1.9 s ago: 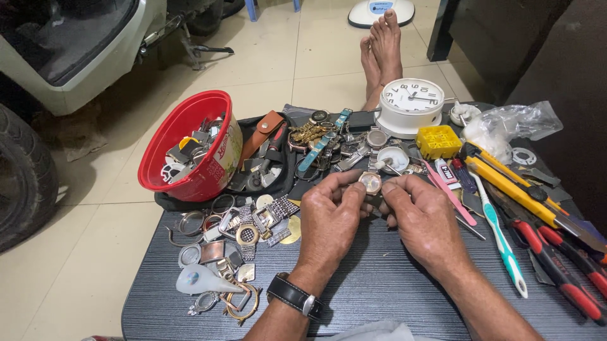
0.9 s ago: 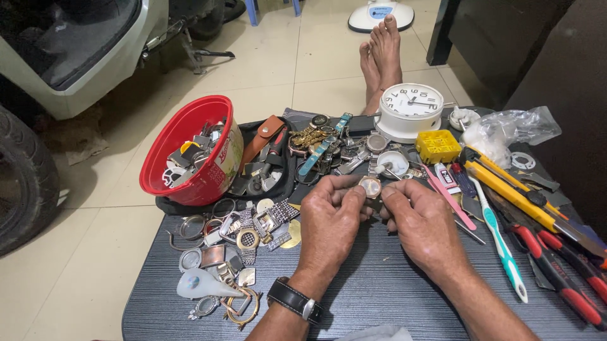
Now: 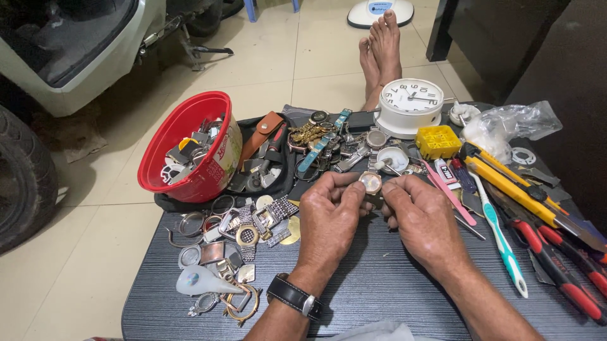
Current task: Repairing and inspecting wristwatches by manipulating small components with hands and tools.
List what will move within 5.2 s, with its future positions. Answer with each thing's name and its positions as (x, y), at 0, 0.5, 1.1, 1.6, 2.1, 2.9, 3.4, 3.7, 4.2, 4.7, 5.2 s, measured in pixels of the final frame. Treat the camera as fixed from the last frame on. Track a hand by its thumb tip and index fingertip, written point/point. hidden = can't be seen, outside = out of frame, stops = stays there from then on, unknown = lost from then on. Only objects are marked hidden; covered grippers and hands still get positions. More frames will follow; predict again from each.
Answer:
right hand: (389, 190)/(379, 199) (390, 191)/(381, 202) (390, 191)/(381, 202) (392, 190)/(382, 204) (392, 189)/(382, 204) (391, 189)/(381, 203) (391, 191)/(381, 202) (401, 189)/(396, 181) (385, 194)/(381, 186) stops

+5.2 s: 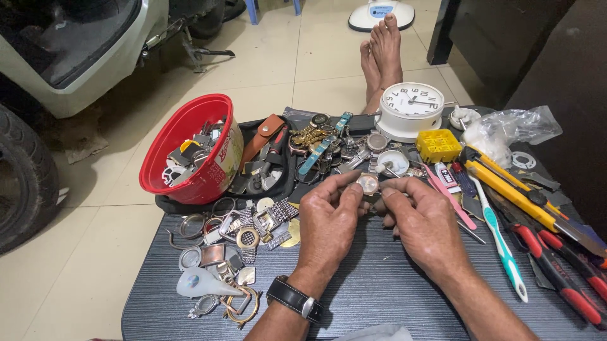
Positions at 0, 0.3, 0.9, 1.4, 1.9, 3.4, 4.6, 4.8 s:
round rose-gold watch: (368, 184) (368, 181) (368, 181) (346, 129) hidden (360, 135) stops
left hand: (354, 187)/(358, 172) (357, 185)/(359, 172) (360, 184)/(361, 170) (346, 133)/(350, 125) (350, 122)/(353, 120) (291, 209)/(268, 205) (296, 223)/(282, 210) (295, 219)/(278, 206)
right hand: (387, 194)/(378, 191) (385, 193)/(378, 188) (382, 189)/(378, 186) (390, 190)/(385, 183) (389, 190)/(382, 182) (391, 200)/(390, 196) stops

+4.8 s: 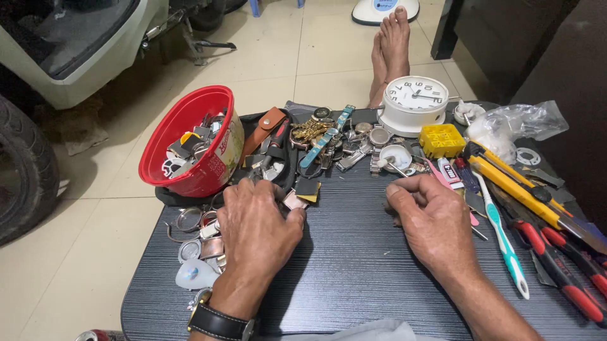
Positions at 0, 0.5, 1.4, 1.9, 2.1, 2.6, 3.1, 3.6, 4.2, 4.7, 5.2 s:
thin watch winding stem: hidden (379, 183) (371, 195) (368, 196) (371, 194) (367, 197) (378, 190) (368, 197) stops
rectangular watch with pinkish dial: (212, 248) (212, 248) (212, 248) (213, 248) (213, 248) (213, 248) (283, 221) (356, 193) (358, 193) stops
rectangular metal watch case: (293, 200) (310, 199) (349, 196) (277, 202) stops
left hand: (297, 213)/(279, 200) (323, 192)/(322, 193) (352, 200)/(348, 179) (259, 194)/(249, 177) (217, 215)/(222, 215) (219, 256)/(216, 246) (249, 201)/(253, 204) (360, 191)/(366, 194) (357, 193)/(362, 197) (360, 194)/(364, 197) (359, 196)/(366, 202)
right hand: (392, 193)/(389, 190) (387, 197)/(384, 183) (381, 201)/(377, 204) (380, 202)/(377, 199) (383, 200)/(379, 203) (379, 203)/(376, 208) (388, 196)/(383, 201) (375, 201)/(375, 211) stops

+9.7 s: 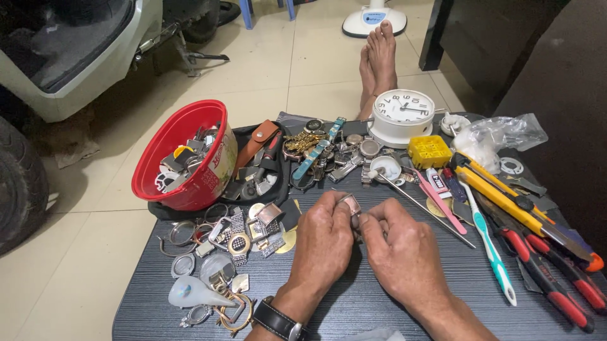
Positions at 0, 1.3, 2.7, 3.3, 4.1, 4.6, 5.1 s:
left hand: (344, 206)/(354, 206) (345, 207)/(354, 209) (349, 212)/(356, 213) (351, 213)/(359, 217) stops

